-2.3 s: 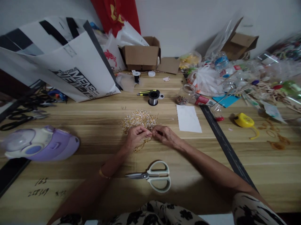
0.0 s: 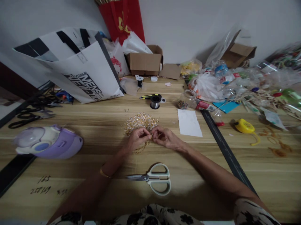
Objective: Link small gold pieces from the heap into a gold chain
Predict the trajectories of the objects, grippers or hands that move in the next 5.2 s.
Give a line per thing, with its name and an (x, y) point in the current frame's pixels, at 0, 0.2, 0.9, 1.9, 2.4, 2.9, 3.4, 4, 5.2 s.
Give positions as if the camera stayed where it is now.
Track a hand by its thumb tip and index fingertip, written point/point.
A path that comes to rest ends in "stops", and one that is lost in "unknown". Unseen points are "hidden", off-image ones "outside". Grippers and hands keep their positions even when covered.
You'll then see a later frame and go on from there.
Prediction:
gold link chain: (147, 142) (147, 142) (147, 142) (147, 143) (147, 144) (147, 143) (148, 143) (149, 143) (141, 147)
right hand: (153, 141)/(152, 136) (153, 143)/(151, 137) (154, 140)/(153, 140) (156, 137)/(154, 137) (155, 136)/(155, 137) (155, 135)/(155, 137) (156, 137)/(156, 138) (156, 137)/(156, 138) (158, 180)/(155, 177)

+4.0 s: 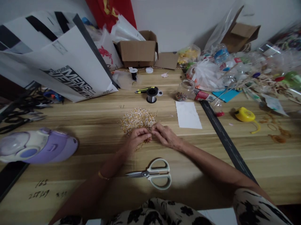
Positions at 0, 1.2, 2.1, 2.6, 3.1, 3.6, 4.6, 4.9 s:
white-handled scissors: (150, 173) (147, 175) (178, 156) (168, 152) stops
gold link chain: (146, 140) (138, 144) (138, 144) (139, 142) (144, 141) (146, 142) stops
left hand: (152, 136)/(151, 137) (147, 134)/(145, 136) (147, 134)/(146, 135) (147, 132)/(147, 134) (151, 136)/(151, 136) (155, 139)/(155, 141) (158, 140)/(157, 141) (158, 140)/(157, 142)
right hand: (153, 133)/(153, 134) (157, 178)/(154, 175) (180, 177)/(169, 149) (166, 167)/(161, 145) (163, 163)/(161, 147) (165, 161)/(160, 146) (168, 158)/(162, 147) (168, 158)/(162, 147)

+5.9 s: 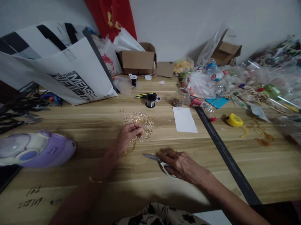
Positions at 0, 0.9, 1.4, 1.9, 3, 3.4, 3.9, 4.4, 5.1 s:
gold link chain: (133, 144) (139, 142) (143, 138) (144, 137) (144, 137) (144, 136) stops
left hand: (144, 129)/(143, 130) (146, 136)/(147, 134) (146, 135)/(146, 131) (146, 133)/(146, 131) (147, 133)/(146, 131) (149, 137)/(148, 132) (147, 136)/(149, 132) (149, 136)/(149, 136) (150, 139)/(150, 133)
right hand: (166, 167)/(157, 156) (150, 144)/(147, 135) (146, 138)/(147, 138) (148, 135)/(147, 135) (150, 134)/(150, 137) (151, 134)/(151, 136) (153, 134)/(152, 136) (153, 137)/(153, 139) (153, 134)/(156, 137)

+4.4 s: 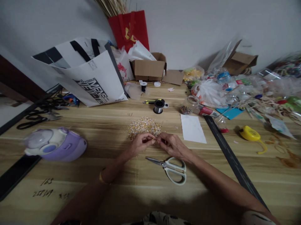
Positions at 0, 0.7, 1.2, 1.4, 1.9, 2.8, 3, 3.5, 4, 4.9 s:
gold link chain: (152, 142) (153, 142) (155, 141) (155, 141) (155, 141) (153, 142) (153, 141) (154, 141) (158, 138) (160, 135)
left hand: (155, 142)/(156, 141) (156, 145)/(156, 139) (157, 144)/(156, 140) (157, 145)/(156, 140) (157, 142)/(157, 141) (156, 140)/(153, 142) (156, 139)/(154, 141) (157, 141)/(155, 143) (158, 139)/(157, 147) (157, 142)/(157, 147)
right hand: (160, 143)/(159, 145) (160, 140)/(162, 144) (161, 139)/(163, 141) (161, 140)/(163, 141) (161, 139)/(163, 143) (155, 143)/(156, 140) (155, 141)/(155, 140) (156, 139)/(156, 140) (161, 132)/(161, 135) (167, 127)/(166, 129)

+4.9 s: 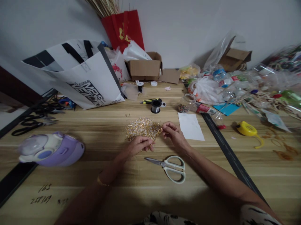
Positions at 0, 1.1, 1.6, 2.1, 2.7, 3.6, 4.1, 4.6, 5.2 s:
gold link chain: (157, 135) (159, 132) (162, 131) (165, 131) (168, 131) (196, 169) (197, 170) stops
white paper tissue: (190, 126) (190, 126) (190, 126) (190, 126) (190, 126) (190, 126) (190, 126) (190, 123) (196, 112)
left hand: (154, 142)/(155, 147) (153, 147)/(151, 153) (151, 148)/(153, 151) (150, 147)/(153, 149) (154, 153)/(154, 152) (202, 203)/(207, 217) (209, 205)/(215, 212) (212, 211)/(210, 213) (188, 164)/(192, 162)
right hand: (164, 127)/(163, 129) (171, 120)/(172, 123) (177, 116)/(178, 118) (184, 112)/(184, 114) (186, 110)/(187, 112) (191, 136)/(191, 138) (188, 138)/(189, 138) (192, 130)/(189, 130) (203, 113)/(199, 112)

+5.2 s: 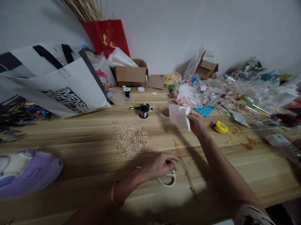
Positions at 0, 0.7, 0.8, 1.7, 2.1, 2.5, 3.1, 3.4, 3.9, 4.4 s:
white paper tissue: (180, 117) (134, 136) (134, 136) (138, 134) (111, 126) (122, 126) (164, 120) (172, 124) stops
left hand: (176, 166)/(180, 163) (140, 137)/(141, 135) (139, 136)/(139, 134) (137, 133)/(135, 127) (113, 123)/(111, 124) (124, 123)/(122, 122) (155, 127)/(153, 123) (140, 132)/(139, 131) (128, 138)/(127, 136) (130, 141)/(129, 139)
right hand: (186, 117)/(183, 116) (140, 146)/(137, 134) (140, 145)/(138, 130) (147, 138)/(147, 139) (147, 142)/(147, 144) (151, 136)/(149, 135) (168, 119)/(164, 121) (174, 122)/(174, 123) (169, 128)/(168, 122) (173, 130)/(170, 121)

